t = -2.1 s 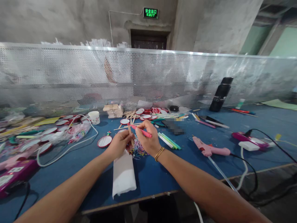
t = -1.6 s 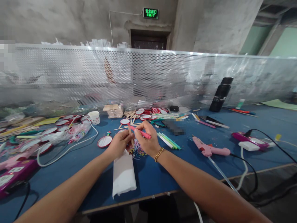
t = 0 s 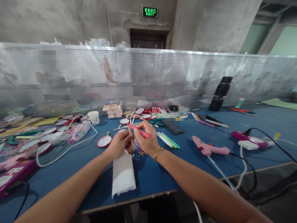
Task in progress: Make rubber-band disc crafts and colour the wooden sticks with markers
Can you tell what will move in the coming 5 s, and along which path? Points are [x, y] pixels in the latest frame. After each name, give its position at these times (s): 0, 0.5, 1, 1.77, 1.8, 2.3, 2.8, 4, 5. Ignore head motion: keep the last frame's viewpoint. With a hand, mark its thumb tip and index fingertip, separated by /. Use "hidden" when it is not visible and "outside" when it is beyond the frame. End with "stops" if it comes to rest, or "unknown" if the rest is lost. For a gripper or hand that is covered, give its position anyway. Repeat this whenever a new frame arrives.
pink marker: [142, 132] [143, 131] [144, 129] [143, 126] [143, 127] [145, 125] [148, 122] [145, 129] [144, 129]
right hand: [137, 129]/[137, 131] [138, 129]/[138, 130] [136, 125]/[134, 126] [133, 128]/[136, 123] [133, 128]/[136, 123] [139, 123]/[138, 120] [144, 121]/[140, 121] [139, 126]/[140, 130] [138, 126]/[139, 131]

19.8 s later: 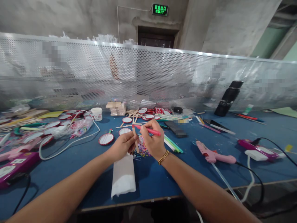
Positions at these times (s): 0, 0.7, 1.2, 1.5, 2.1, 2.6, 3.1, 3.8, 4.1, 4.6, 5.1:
wooden craft stick: [135, 139] [134, 136] [135, 137] [136, 137] [136, 133] [136, 137] stops
right hand: [143, 127]/[144, 131] [135, 130]/[138, 124] [136, 129]/[140, 124] [137, 129]/[141, 123] [136, 130]/[140, 124] [145, 122]/[142, 122] [143, 129]/[143, 131] stops

